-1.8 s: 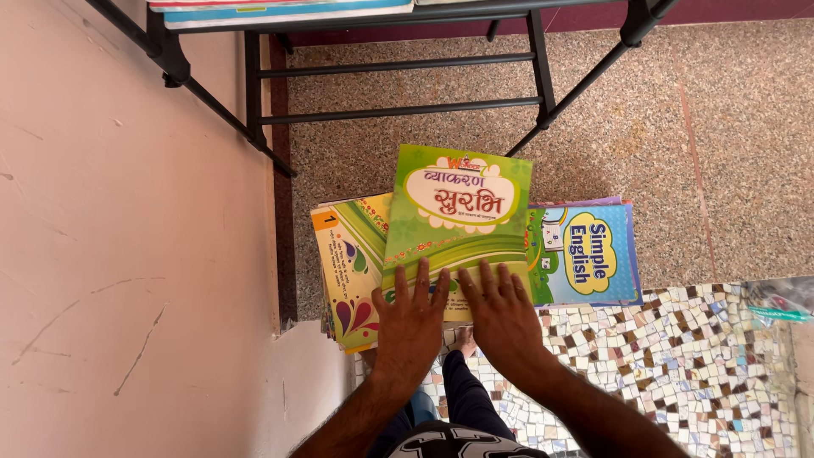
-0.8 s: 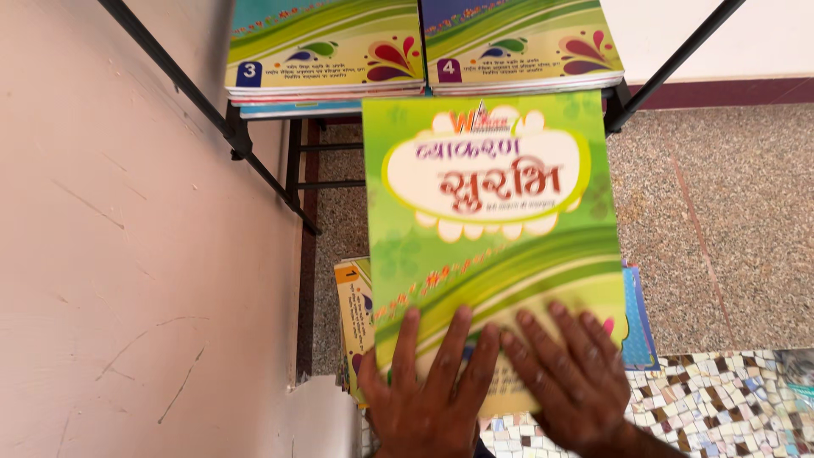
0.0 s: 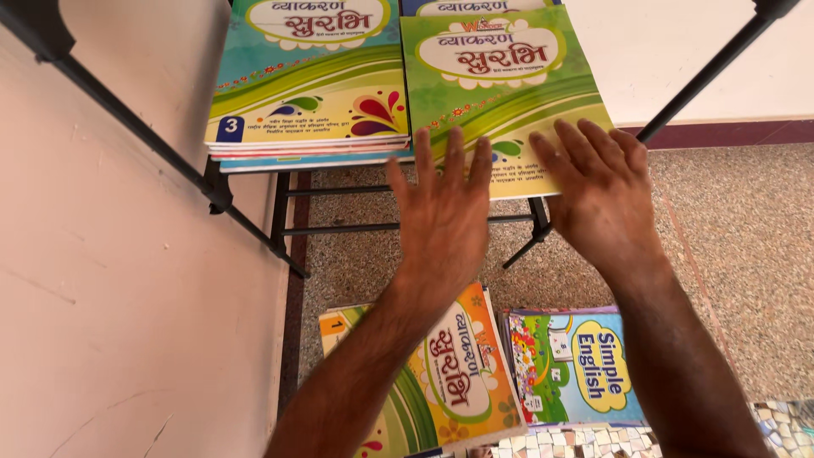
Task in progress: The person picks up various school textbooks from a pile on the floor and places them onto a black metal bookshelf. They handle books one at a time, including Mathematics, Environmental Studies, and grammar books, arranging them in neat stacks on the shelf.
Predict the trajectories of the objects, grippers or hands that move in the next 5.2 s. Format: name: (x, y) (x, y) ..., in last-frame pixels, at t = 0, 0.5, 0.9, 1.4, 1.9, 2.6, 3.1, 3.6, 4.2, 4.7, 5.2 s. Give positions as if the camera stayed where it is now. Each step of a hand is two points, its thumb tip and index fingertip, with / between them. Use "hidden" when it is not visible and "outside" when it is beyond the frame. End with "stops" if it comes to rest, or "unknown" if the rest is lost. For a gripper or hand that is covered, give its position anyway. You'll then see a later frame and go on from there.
green Hindi grammar book (part 2): (502, 98) (506, 71) (513, 41) (514, 42) (513, 35) (493, 150) stops
orange-yellow Hindi grammar book (part 1): (430, 378) (430, 378) (430, 378) (430, 378) (430, 378) (430, 378) (430, 378) (430, 378) (424, 360) (441, 357) (472, 338)
left hand: (470, 205)/(476, 142) (439, 215)/(452, 170) (442, 168)/(449, 136) (443, 185)/(446, 158) (446, 157)/(449, 135) (443, 211)/(452, 170) (413, 414)/(393, 342) outside/(407, 369) outside/(409, 369) outside/(413, 380) (455, 445)/(453, 363)
right hand: (552, 173)/(537, 136) (578, 181)/(557, 168) (566, 141)/(553, 140) (572, 146)/(551, 150) (571, 137)/(553, 129) (554, 176)/(542, 158) (438, 383)/(432, 346) (433, 451)/(412, 376) (437, 450)/(413, 379) (463, 437)/(449, 415) (488, 451)/(467, 385)

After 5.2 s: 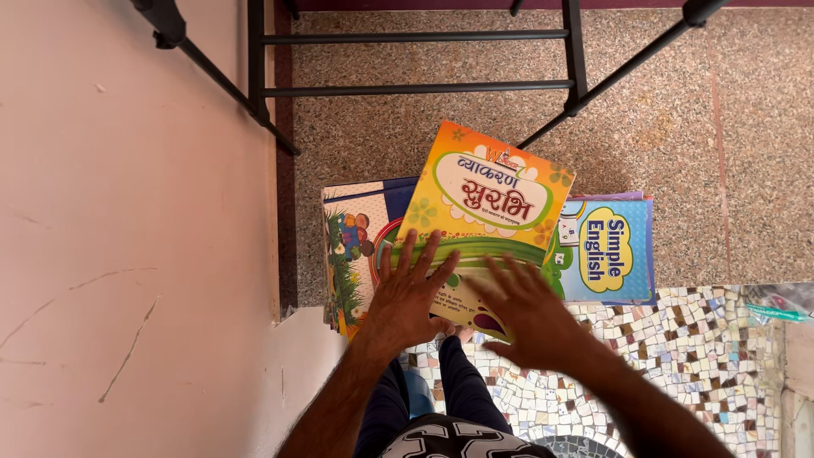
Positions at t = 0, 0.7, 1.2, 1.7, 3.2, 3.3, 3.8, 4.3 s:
orange-yellow Hindi grammar book (part 1): (477, 229) (488, 228) (457, 223) (404, 71) outside outside outside outside
left hand: (452, 333)/(456, 253) (462, 320)/(479, 265) (438, 326)/(454, 282) (383, 253)/(403, 205) (239, 8)/outside outside outside (289, 17)/outside
right hand: (485, 339)/(469, 276) (524, 312)/(491, 284) (498, 324)/(473, 277) (474, 254)/(435, 198) outside outside outside outside

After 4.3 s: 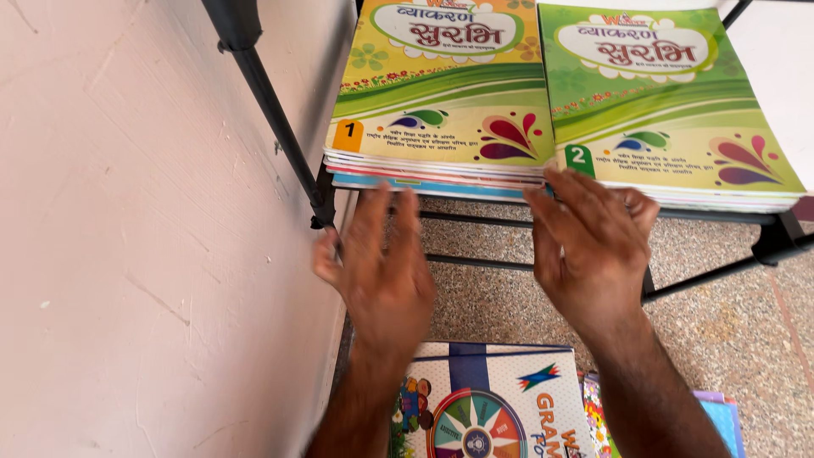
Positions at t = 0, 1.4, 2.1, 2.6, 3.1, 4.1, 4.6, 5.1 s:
white Grammar Power book: (481, 410) (487, 422) (524, 437) (531, 421) outside (719, 177) (702, 142) (691, 113)
left hand: (411, 233)/(407, 192) outside/(469, 447) outside/(489, 438) outside outside (608, 288)/(609, 254) (589, 252)/(597, 224) (568, 222)/(592, 187)
right hand: (542, 208)/(531, 193) outside outside outside outside (786, 285)/(760, 258) (742, 272)/(755, 224) (752, 215)/(733, 186)

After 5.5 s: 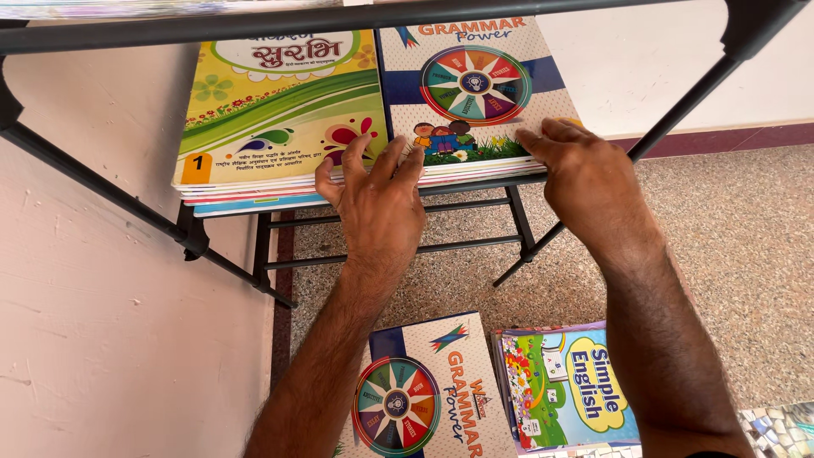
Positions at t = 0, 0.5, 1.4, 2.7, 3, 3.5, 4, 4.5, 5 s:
left hand: (409, 186)/(417, 149) (416, 176)/(420, 147) (272, 213)/(273, 156) (253, 204)/(258, 160) (259, 204)/(260, 162) (267, 206)/(248, 165) (286, 194)/(263, 164) (349, 258)/(316, 214) outside/(408, 396)
right hand: (553, 153)/(523, 135) (546, 152)/(517, 129) (412, 205)/(403, 162) (365, 196)/(356, 150) (365, 186)/(356, 149) (358, 186)/(350, 153) (370, 177)/(353, 146) (396, 239)/(383, 207) (448, 446)/(432, 393)

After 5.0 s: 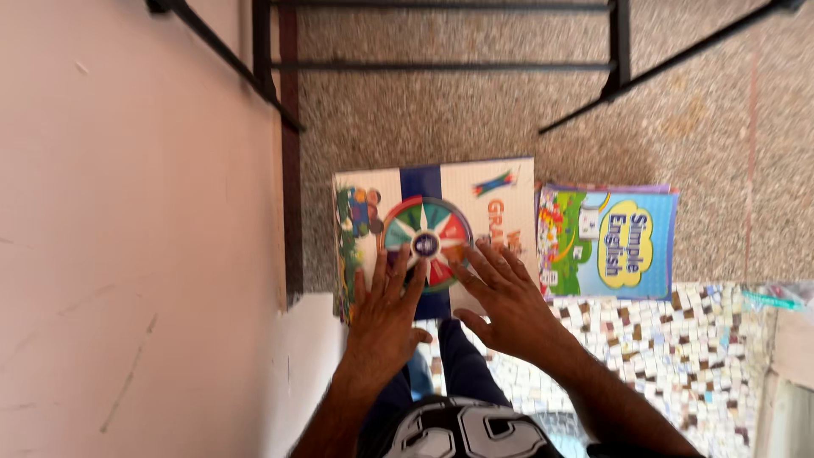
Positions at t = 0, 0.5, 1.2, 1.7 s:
white Grammar Power book: (432, 242) (433, 240) (481, 243) (501, 244)
left hand: (430, 342)/(424, 259) (423, 328)/(429, 256) (420, 278)/(437, 236) (449, 313)/(468, 261)
right hand: (459, 314)/(453, 260) (461, 325)/(447, 273) (559, 282)/(540, 269) (535, 300)/(513, 252)

